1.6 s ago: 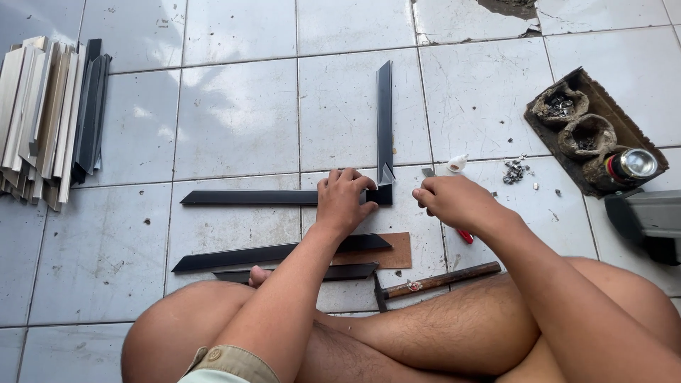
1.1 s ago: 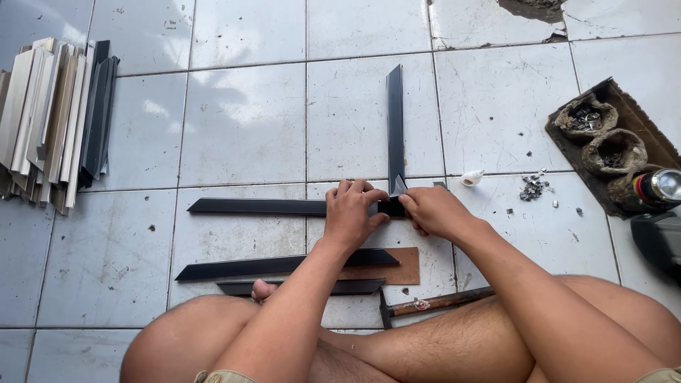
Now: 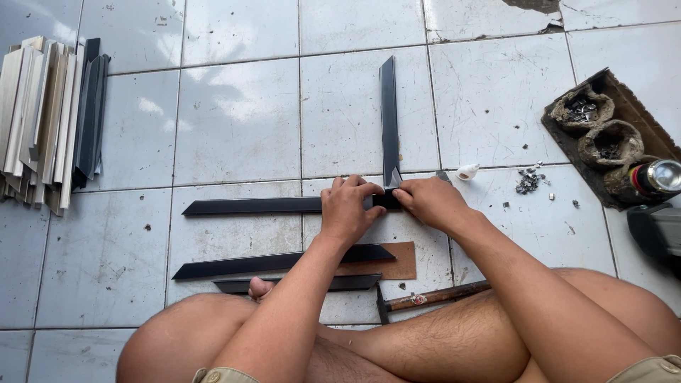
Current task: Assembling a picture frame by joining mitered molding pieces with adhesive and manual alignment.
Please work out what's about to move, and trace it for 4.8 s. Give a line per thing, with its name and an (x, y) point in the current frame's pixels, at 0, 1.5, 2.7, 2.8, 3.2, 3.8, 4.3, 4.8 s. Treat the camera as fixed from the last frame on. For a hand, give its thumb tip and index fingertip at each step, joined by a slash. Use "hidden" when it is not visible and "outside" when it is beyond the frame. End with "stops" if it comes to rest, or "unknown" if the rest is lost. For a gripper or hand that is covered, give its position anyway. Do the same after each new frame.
small white glue bottle: (467, 172) (467, 172) (467, 172) (467, 172) (471, 169) (421, 213) (413, 215) (408, 215)
left hand: (379, 210)/(380, 196) (386, 211)/(393, 183) (381, 203)/(394, 191) stops
right hand: (396, 191)/(406, 206) (395, 194)/(401, 205) (516, 173)/(518, 179) (529, 176)/(529, 172) (463, 180)/(474, 157) (421, 225)/(427, 218) (415, 225)/(424, 220) (410, 227)/(421, 222)

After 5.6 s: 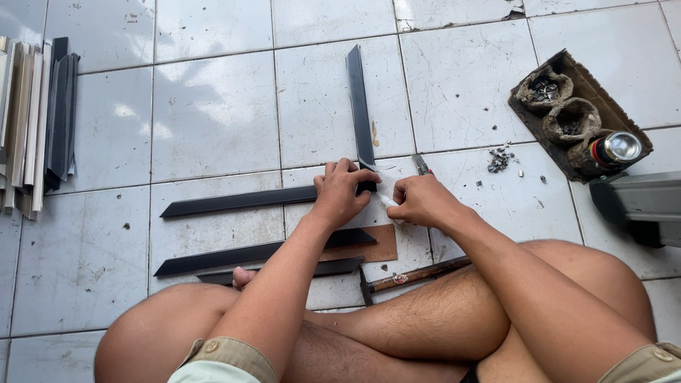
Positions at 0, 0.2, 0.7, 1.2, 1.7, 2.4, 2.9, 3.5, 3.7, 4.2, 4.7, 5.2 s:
L-shaped black frame corner: (367, 183) (367, 182) (367, 182) (367, 176) (366, 176) (359, 157) (375, 148) (374, 149) (374, 148) (371, 149) (370, 167) (368, 175)
small white glue bottle: (389, 203) (389, 202) (398, 193) (457, 140) (454, 145) (450, 153) stops
red utility knife: (424, 168) (424, 168) (424, 168) (424, 168) (424, 168) (404, 185) (398, 183) (394, 182) (389, 182) (406, 210) (427, 210) (428, 219)
left hand: (366, 194)/(376, 182) (366, 195)/(376, 182) (366, 193)/(376, 182) (368, 189)/(378, 179) (367, 187)/(377, 175) (361, 167)/(366, 152) (378, 158)/(381, 144) (377, 157)/(380, 143) (376, 157)/(379, 143) (372, 158)/(377, 145) (370, 176)/(379, 164) (371, 188)/(378, 154)
right hand: (391, 214)/(403, 211) (391, 213)/(402, 211) (400, 207)/(410, 204) (449, 150)/(454, 138) (454, 160)/(467, 132) (404, 178)/(411, 182) (400, 177)/(404, 187) (395, 179)/(400, 187) (390, 181)/(396, 188) (403, 207)/(416, 211) (421, 196)/(420, 175) (419, 195)/(413, 189)

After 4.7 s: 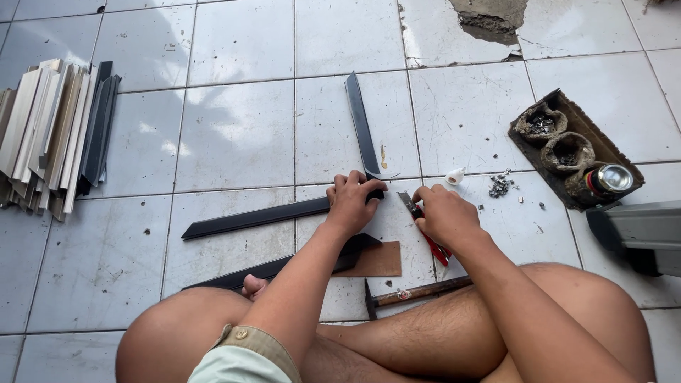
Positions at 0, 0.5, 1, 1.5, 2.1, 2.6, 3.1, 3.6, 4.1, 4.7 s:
L-shaped black frame corner: (375, 191) (372, 198) (363, 194) (370, 202) (378, 202) (375, 196) (377, 204) (360, 204) (358, 200) (352, 201)
small white glue bottle: (454, 178) (454, 178) (454, 178) (454, 178) (454, 178) (454, 178) (454, 178) (454, 178) (454, 178) (430, 185)
left hand: (375, 201)/(383, 190) (375, 211)/(382, 180) (351, 196)/(344, 172) (341, 214)/(348, 196) (345, 208)/(356, 193) (362, 217)/(347, 217) (351, 197)/(323, 194) (346, 186)/(310, 154) (366, 211)/(355, 170) (354, 211)/(353, 183)
right hand: (422, 220)/(421, 201) (420, 219)/(414, 213) (396, 222)/(398, 223) (394, 223)/(396, 223) (398, 190)/(388, 188) (398, 194)/(385, 176) (382, 188)/(380, 183) (372, 199)/(368, 191) (364, 208)/(361, 186) (428, 203)/(417, 184)

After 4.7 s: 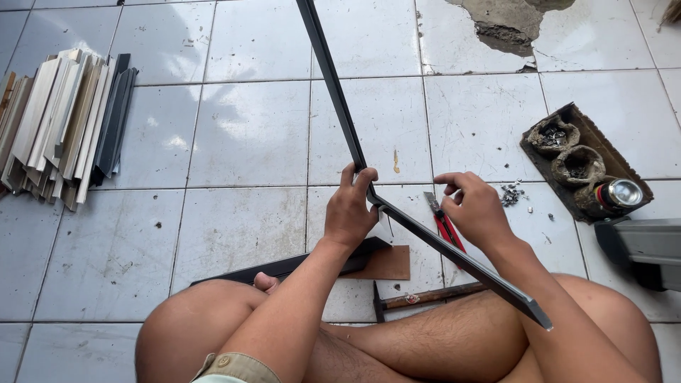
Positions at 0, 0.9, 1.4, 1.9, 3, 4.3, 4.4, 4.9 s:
L-shaped black frame corner: (371, 196) (374, 196) (377, 198) (377, 199) (374, 195) (375, 187) (379, 191) (387, 192)
small white glue bottle: (448, 185) (416, 193) (407, 202) (405, 201) (450, 167) (420, 185) (419, 185) (422, 191)
right hand: (449, 201)/(438, 181) (408, 202)/(407, 192) (398, 212)/(397, 202) (397, 210)/(395, 202) (442, 173)/(443, 164) (411, 195)/(409, 184) (413, 196)/(408, 186) (415, 200)/(413, 193)

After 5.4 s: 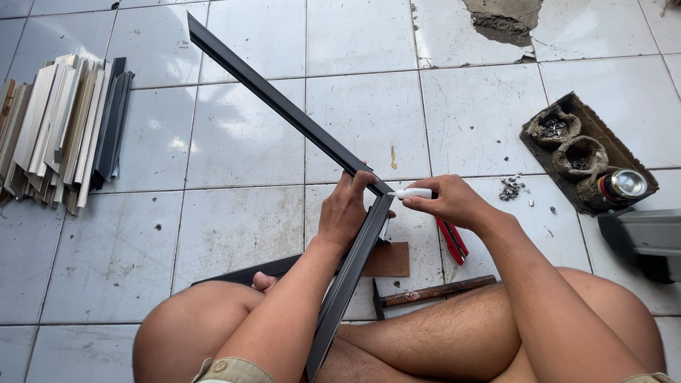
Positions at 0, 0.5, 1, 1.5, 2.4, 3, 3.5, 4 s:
small white glue bottle: (415, 194) (415, 192) (415, 193) (418, 190) (471, 178) stops
left hand: (370, 198)/(377, 182) (374, 199)/(376, 182) (376, 200)/(373, 182) (384, 204)/(371, 182) (390, 208)/(365, 179) (382, 199)/(370, 173) (364, 195)/(369, 178) (371, 202)/(379, 183)
right hand: (407, 204)/(406, 196) (408, 202)/(406, 197) (409, 203)/(408, 198) (412, 201)/(410, 196) (466, 190)/(465, 175) (404, 182)/(412, 177) (399, 183)/(399, 176) (395, 181)/(404, 172)

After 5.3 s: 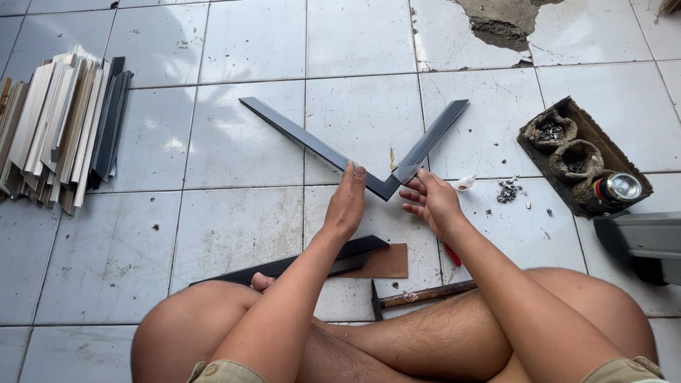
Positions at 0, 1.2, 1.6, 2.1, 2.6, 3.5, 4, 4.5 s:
long black molding piece: (283, 266) (316, 243) (311, 252) (311, 252) (311, 252) (316, 211) (300, 210) (304, 206)
short black molding piece: (348, 263) (337, 271) (318, 264) (374, 247) (380, 207) (438, 177) (433, 173) (417, 169)
left hand: (359, 163)/(349, 165) (345, 269)/(349, 251) (350, 253)/(361, 236) (396, 256)/(391, 227) (383, 239)/(382, 204) (373, 229)/(385, 217) (357, 222)/(368, 209) (362, 218)/(376, 202)
right hand: (422, 171)/(415, 172) (399, 254)/(414, 256) (416, 292)/(406, 281) (448, 223)/(433, 230) (396, 277)/(389, 264) (429, 217)/(435, 209) (424, 210)/(430, 204) (416, 209)/(419, 197)

